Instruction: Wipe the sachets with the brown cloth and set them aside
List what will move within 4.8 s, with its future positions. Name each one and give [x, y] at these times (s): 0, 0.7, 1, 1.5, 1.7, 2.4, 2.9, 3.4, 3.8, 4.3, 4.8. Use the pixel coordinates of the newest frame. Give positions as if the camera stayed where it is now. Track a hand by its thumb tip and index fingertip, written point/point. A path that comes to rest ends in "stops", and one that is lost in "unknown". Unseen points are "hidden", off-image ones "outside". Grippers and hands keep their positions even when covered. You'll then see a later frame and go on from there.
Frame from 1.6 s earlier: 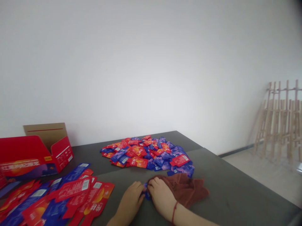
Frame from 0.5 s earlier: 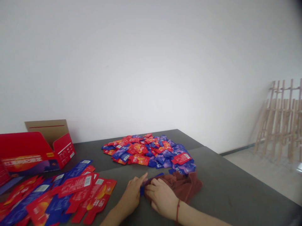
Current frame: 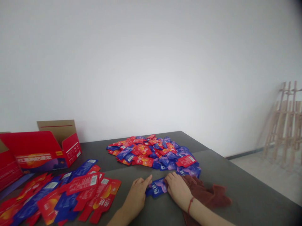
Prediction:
brown cloth: [204, 196] [201, 195] [190, 192] [200, 197] [186, 188] [200, 192] [193, 189] [182, 186] [185, 192] [205, 195] [204, 193]
blue sachet: [157, 188] [157, 188] [152, 192] [155, 191] [150, 191] [158, 183] [153, 187] [146, 191] [148, 187] [155, 184] [149, 183]
left hand: [142, 196]/[152, 177] [149, 198]/[154, 179] [146, 197]/[154, 180] [146, 199]/[154, 182] [145, 197]/[152, 180] [143, 187]/[149, 179] [142, 185]/[146, 177] [140, 187]/[144, 176] [140, 185]/[144, 175] [140, 186]/[144, 176] [156, 188]/[164, 178]
right hand: [169, 183]/[166, 184] [170, 184]/[165, 182] [159, 193]/[153, 188] [165, 192]/[158, 186] [156, 188]/[151, 184] [172, 174]/[165, 164] [166, 177]/[160, 170] [151, 194]/[149, 191] [152, 191]/[149, 188] [169, 177]/[167, 175] [170, 177]/[166, 176]

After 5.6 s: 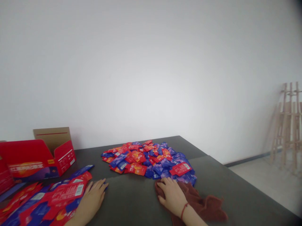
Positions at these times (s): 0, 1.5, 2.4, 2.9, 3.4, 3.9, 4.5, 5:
brown cloth: [196, 203] [196, 217] [192, 208] [184, 198] [172, 198] [170, 200] [176, 194] [180, 199]
blue sachet: [94, 193] [97, 199] stops
red sachet: [136, 169] [149, 207] [144, 198] [143, 199] [135, 201] [143, 194] [152, 185] [141, 199]
left hand: [104, 191]/[110, 185] [135, 206]/[138, 204] [134, 194]/[138, 182] [134, 193]/[139, 181] [132, 194]/[138, 180] [132, 194]/[140, 185] [141, 209]/[152, 191] [140, 205]/[149, 190]
right hand: [159, 196]/[158, 188] [162, 193]/[158, 184] [157, 200]/[152, 190] [152, 197]/[147, 191] [141, 210]/[134, 203] [136, 214]/[132, 208] [153, 209]/[141, 213] [152, 207]/[144, 198]

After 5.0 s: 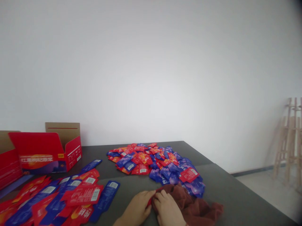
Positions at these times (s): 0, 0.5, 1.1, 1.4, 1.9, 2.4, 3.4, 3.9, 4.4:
brown cloth: [190, 206] [193, 213] [207, 220] [203, 214] [190, 210] [201, 211] [185, 209] [195, 206] [197, 206]
red sachet: [151, 202] [148, 202] [158, 201] [159, 197] [148, 201] [153, 201] [152, 196] [152, 193] [152, 193]
left hand: [148, 209]/[157, 194] [147, 208]/[152, 180] [143, 207]/[154, 188] [146, 199]/[153, 185] [141, 197]/[144, 187] [141, 197]/[145, 187] [139, 196]/[145, 187] [137, 197]/[145, 187] [136, 198]/[145, 187]
right hand: [160, 211]/[152, 201] [157, 200]/[154, 198] [176, 214]/[167, 197] [176, 193]/[169, 182] [153, 204]/[150, 194] [164, 207]/[155, 195] [147, 216]/[141, 199] [164, 198]/[158, 187] [164, 208]/[156, 192]

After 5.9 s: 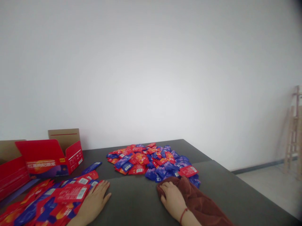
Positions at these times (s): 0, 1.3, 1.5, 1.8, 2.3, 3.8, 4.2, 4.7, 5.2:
brown cloth: [196, 201] [201, 206] [203, 207] [199, 211] [189, 214] [190, 215] [190, 209] [194, 211] [187, 213]
red sachet: [100, 190] [102, 198] stops
blue sachet: hidden [155, 199] [154, 197] [150, 208] [144, 208] [143, 200] [147, 196] [148, 197] [142, 198]
left hand: [109, 194]/[110, 185] [145, 202]/[153, 187] [149, 206]/[151, 191] [140, 207]/[144, 204] [138, 204]/[143, 192] [136, 207]/[141, 205] [136, 204]/[142, 204] stops
right hand: [164, 195]/[159, 191] [163, 192]/[158, 190] [164, 187]/[158, 183] [158, 198]/[154, 198] [150, 223]/[145, 212] [150, 197]/[147, 193] [152, 213]/[147, 208] [155, 203]/[150, 198] [147, 206]/[144, 201]

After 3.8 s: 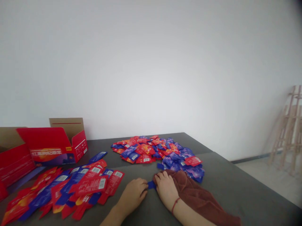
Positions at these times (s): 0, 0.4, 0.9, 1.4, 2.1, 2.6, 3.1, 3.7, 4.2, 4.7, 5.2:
brown cloth: [196, 197] [196, 192] [200, 194] [194, 195] [195, 195] [208, 192] [207, 190] [201, 192] [198, 191] [194, 190] [185, 193]
blue sachet: [152, 185] [155, 182] [156, 182] [151, 183] [151, 184] [162, 182] [164, 182] [156, 186] [154, 187] [151, 185] [150, 185]
left hand: [145, 191]/[150, 189] [146, 188]/[151, 188] [145, 189]/[150, 189] [146, 187]/[151, 189] [150, 190]/[151, 188] [152, 189]/[155, 183] [152, 179]/[154, 182] [148, 186]/[148, 176] [143, 187]/[148, 177] [141, 186]/[149, 177] [141, 184]/[148, 177]
right hand: [159, 182]/[155, 179] [161, 196]/[155, 192] [164, 188]/[158, 183] [156, 190]/[152, 186] [157, 192]/[152, 186] [174, 184]/[168, 179] [178, 175]/[171, 167] [163, 184]/[159, 183] [162, 190]/[155, 184] [162, 196]/[153, 188] [150, 192]/[145, 186]

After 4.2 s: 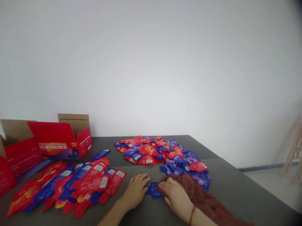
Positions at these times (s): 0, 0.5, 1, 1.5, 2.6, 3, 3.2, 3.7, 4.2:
brown cloth: [203, 200] [199, 198] [189, 200] [194, 199] [204, 199] [198, 199] [203, 201] [201, 200] [190, 194]
blue sachet: [155, 190] [152, 188] [151, 188] [150, 188] [156, 187] [151, 186] [154, 187] [155, 187] [152, 184]
right hand: [164, 195]/[157, 188] [164, 201]/[155, 191] [151, 196]/[146, 189] [157, 189]/[153, 186] [166, 186]/[161, 181] [159, 200]/[152, 189] [165, 194]/[158, 184] [165, 205]/[155, 195] [160, 200]/[151, 192]

